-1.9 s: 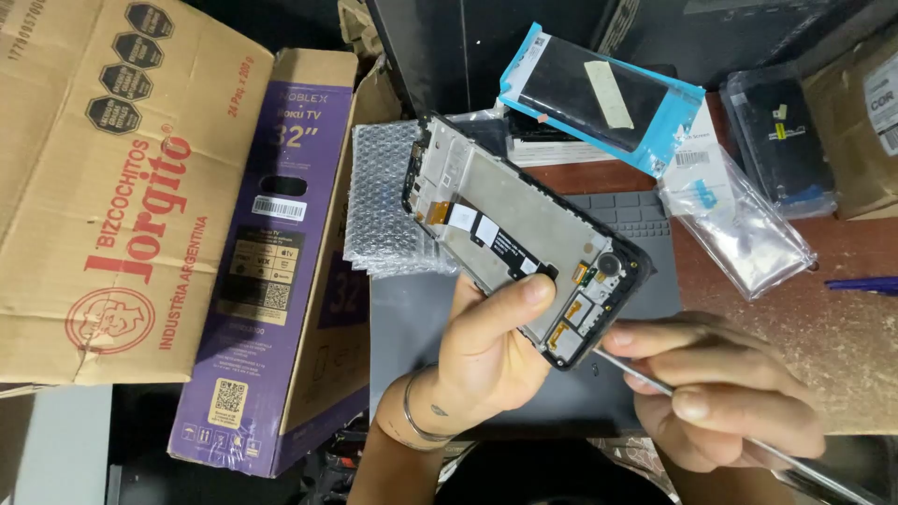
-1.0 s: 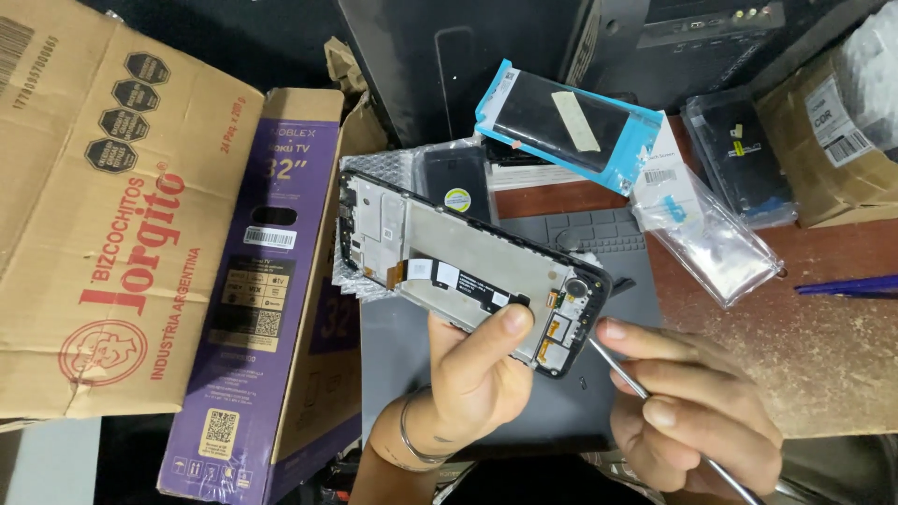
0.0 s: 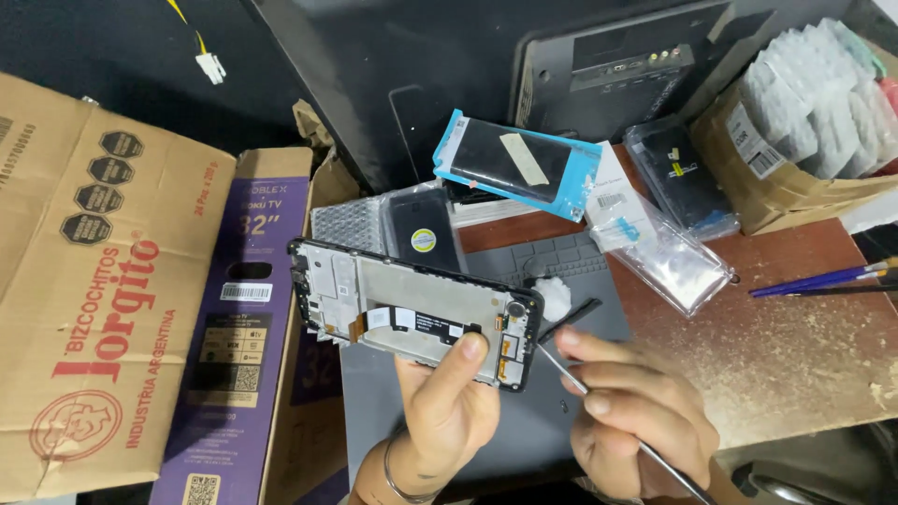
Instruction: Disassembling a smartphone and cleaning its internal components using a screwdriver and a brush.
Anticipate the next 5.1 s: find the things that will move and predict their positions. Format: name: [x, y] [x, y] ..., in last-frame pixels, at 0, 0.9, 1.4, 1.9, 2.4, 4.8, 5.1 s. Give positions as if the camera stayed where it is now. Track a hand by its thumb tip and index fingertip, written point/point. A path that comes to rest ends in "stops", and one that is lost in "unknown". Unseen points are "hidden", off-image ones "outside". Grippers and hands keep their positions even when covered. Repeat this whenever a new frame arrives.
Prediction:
opened smartphone frame: [417, 310] [441, 300] [450, 307] [448, 312] [447, 325] [438, 284] [448, 289]
thin metal pry tool: [627, 431] [652, 432] [651, 435] [709, 433] [707, 420] hidden hidden
black cleaning brush: [567, 321] [567, 321] [567, 321] [567, 321] hidden [682, 306] [619, 400]
left hand: [472, 336]/[445, 273] [481, 330]/[468, 273] [490, 339]/[483, 284] [494, 344]/[483, 290] [499, 360]/[496, 315] [493, 345]/[481, 284] [502, 347]/[488, 280]
right hand: [624, 439]/[603, 400] [647, 442]/[608, 399] [640, 439]/[626, 413] [673, 426]/[626, 405] [678, 413]/[634, 399] [867, 247]/[839, 272] [773, 354]/[712, 339]

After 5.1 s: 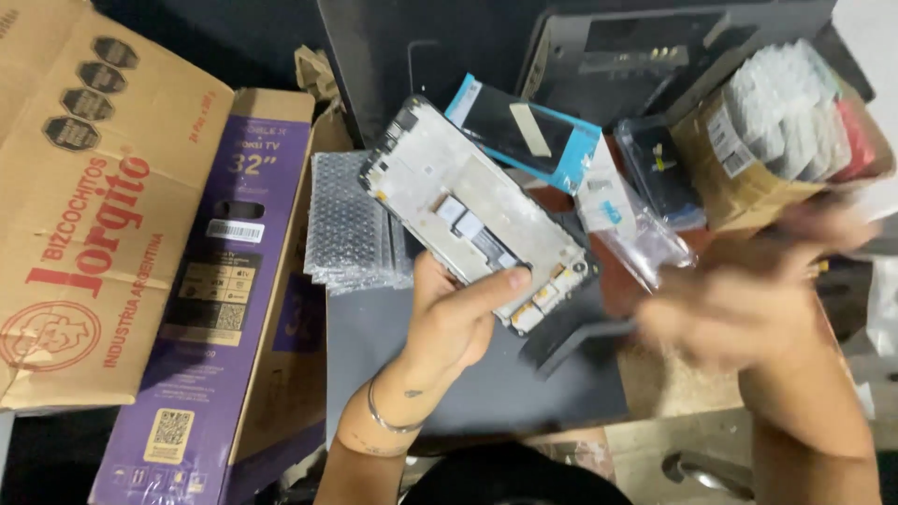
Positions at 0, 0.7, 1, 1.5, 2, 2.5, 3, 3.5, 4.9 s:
opened smartphone frame: [477, 215] [472, 221] [480, 223] [490, 225] [478, 218] [472, 245] [472, 269] [500, 287] [474, 246]
black cleaning brush: [617, 330] [714, 266] [640, 331] [639, 301] [624, 316] [664, 292] [638, 361] [626, 370] [541, 313]
left hand: [525, 269]/[514, 211] [487, 258]/[497, 217] [501, 271]/[499, 211] [518, 274]/[511, 218] [511, 264]/[500, 212] [512, 285]/[494, 229] [515, 305]/[493, 258] [531, 320]/[517, 279] [490, 251]/[488, 229]
right hand: [753, 289]/[698, 283] [720, 299]/[756, 236] [621, 340]/[702, 282] [623, 332]/[666, 252] [593, 316]/[656, 270] [601, 330]/[648, 285] [597, 358]/[634, 305] [587, 359]/[631, 324] [517, 321]/[528, 310]

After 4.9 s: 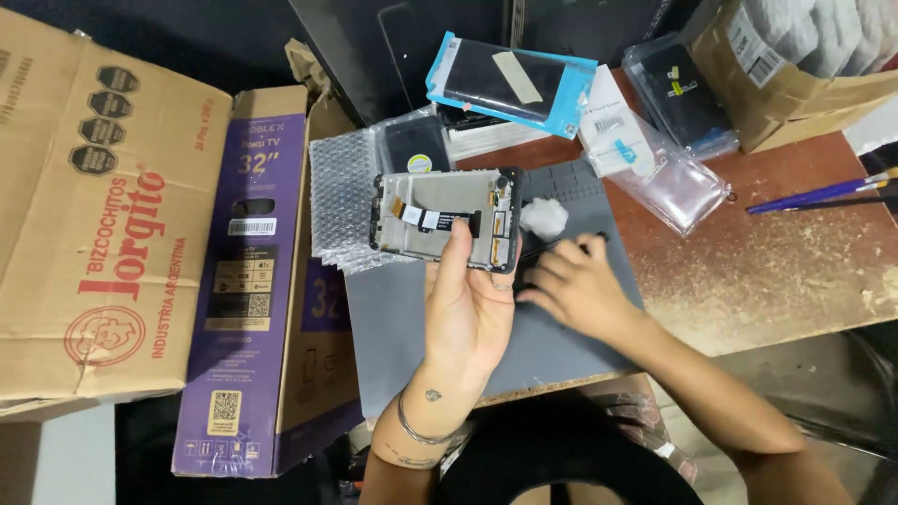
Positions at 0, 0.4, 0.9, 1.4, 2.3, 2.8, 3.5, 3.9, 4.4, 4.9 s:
opened smartphone frame: [445, 217] [431, 188] [397, 176] [404, 176] [414, 180] [406, 193] [406, 200] [407, 199] stops
thin metal pry tool: hidden hidden [608, 193] [591, 244] [600, 265] [601, 271] [608, 274] [597, 267] [597, 279] [599, 289]
left hand: [460, 221]/[459, 198] [441, 199]/[471, 167] [414, 192]/[451, 154] [411, 193]/[487, 162] [425, 199]/[496, 169] [423, 208]/[476, 166] [429, 211]/[476, 169] [430, 216]/[483, 172] [425, 219]/[480, 174] [426, 223]/[499, 182]
right hand: [522, 288]/[534, 276] [515, 253]/[527, 260] [589, 207]/[574, 192] [549, 251]/[566, 226] [588, 261]/[551, 227] [584, 277]/[550, 222] [560, 262]/[545, 231] [575, 274]/[542, 239] [583, 279]/[562, 253] [587, 293]/[556, 254]

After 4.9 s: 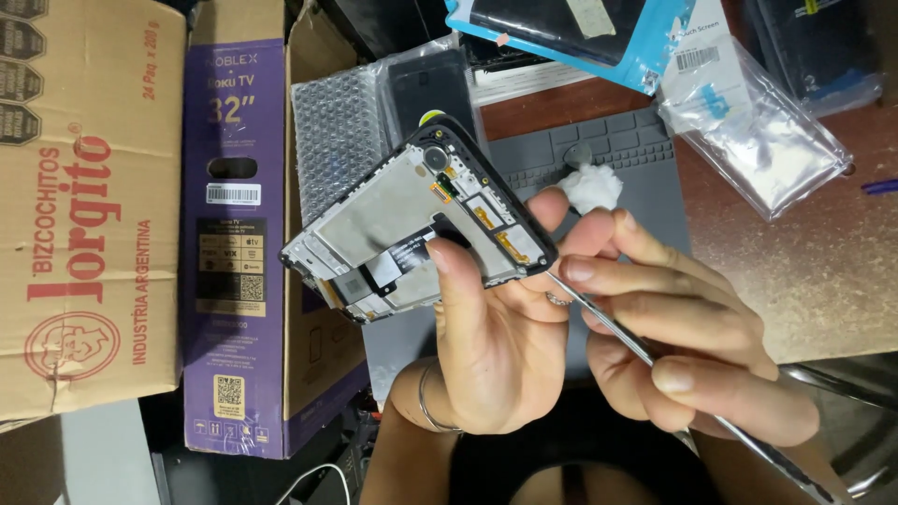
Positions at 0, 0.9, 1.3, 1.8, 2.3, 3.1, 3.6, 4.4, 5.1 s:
opened smartphone frame: [421, 224] [425, 221] [421, 226] [410, 269] [452, 295] [456, 316] [454, 298] [508, 240] [514, 240]
thin metal pry tool: [688, 389] [695, 385] [730, 382] [812, 371] outside outside outside outside outside
left hand: [439, 257]/[550, 205] [443, 251]/[551, 198] [458, 248]/[533, 192] [518, 281]/[573, 211] [593, 318]/[624, 259] [606, 336]/[630, 270] [587, 319]/[600, 266] [568, 296]/[574, 193] [590, 307]/[633, 242]
right hand: [671, 399]/[621, 308] [677, 394]/[667, 346] [674, 354]/[651, 307] [755, 348]/[690, 280] outside outside [894, 361]/[880, 334] outside/[881, 407] outside

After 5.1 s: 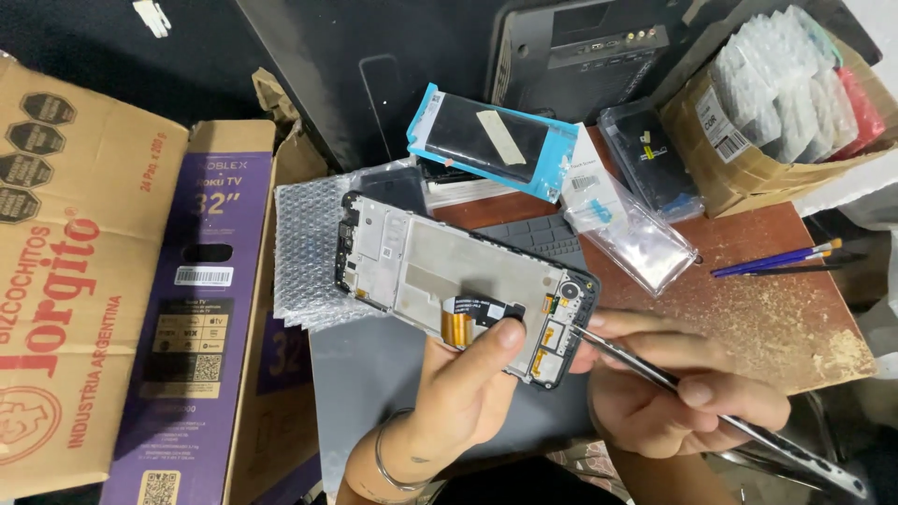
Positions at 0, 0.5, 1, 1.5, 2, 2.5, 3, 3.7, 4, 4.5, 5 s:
opened smartphone frame: [464, 288] [431, 308] [426, 275] [419, 266] [419, 272] [428, 278] [430, 267] [423, 266] [446, 262] [384, 282] [420, 287]
black cleaning brush: hidden hidden [501, 360] [518, 368] [634, 341] [600, 396] [620, 348] [648, 325] [566, 398] [586, 381] [687, 288]
left hand: [518, 328]/[543, 289] [496, 360]/[501, 302] [466, 316]/[448, 240] [460, 292]/[437, 237] [482, 338]/[471, 293] [492, 339]/[486, 301] [474, 331]/[465, 291] [480, 326]/[469, 317] [499, 316]/[493, 295] [447, 295]/[405, 250] [481, 323]/[464, 312]
right hand: [710, 423]/[699, 393] [711, 424]/[686, 406] [516, 307]/[524, 313] [545, 364]/[533, 349] [686, 378]/[664, 318] [637, 414]/[616, 363] [671, 344]/[667, 322] [684, 351]/[673, 307] [596, 413]/[582, 376] [624, 389]/[621, 352] [712, 321]/[691, 300]

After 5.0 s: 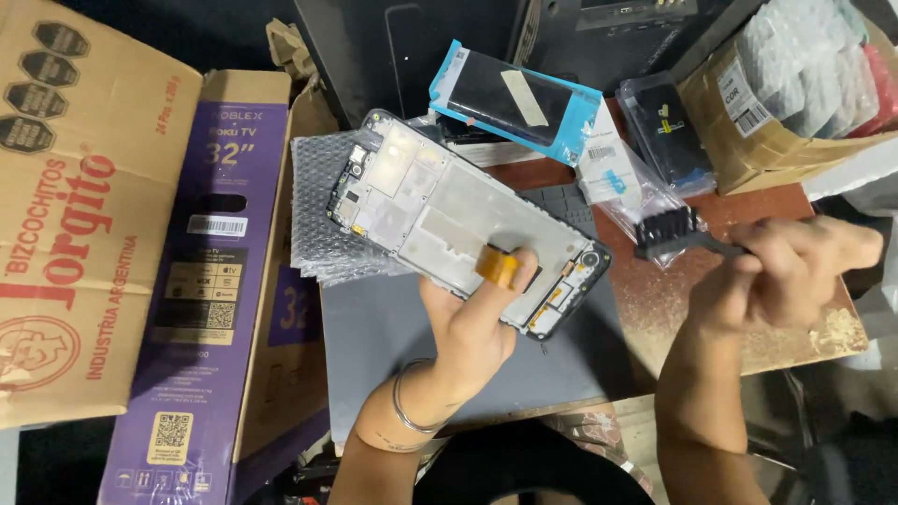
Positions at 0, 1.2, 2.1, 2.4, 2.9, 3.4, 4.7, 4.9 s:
opened smartphone frame: [467, 224] [518, 208] [571, 243] [594, 257] [582, 266] [579, 307] [611, 296] [573, 278]
black cleaning brush: [718, 247] [616, 353] [737, 258] [827, 207] [762, 278] [757, 250] [761, 309] [712, 278]
left hand: [526, 262]/[510, 251] [505, 250]/[517, 186] [555, 222]/[552, 201] [576, 263]/[544, 230] [578, 278]/[602, 271] [595, 333]/[601, 325] [602, 304]/[649, 210] [563, 239]/[618, 220]
right hand: [747, 274]/[720, 260] [656, 353]/[632, 314] [793, 279]/[769, 233] [878, 226]/[847, 194] [821, 290]/[777, 266] [797, 248]/[759, 239] [663, 226]/[642, 223] [635, 228]/[627, 215]

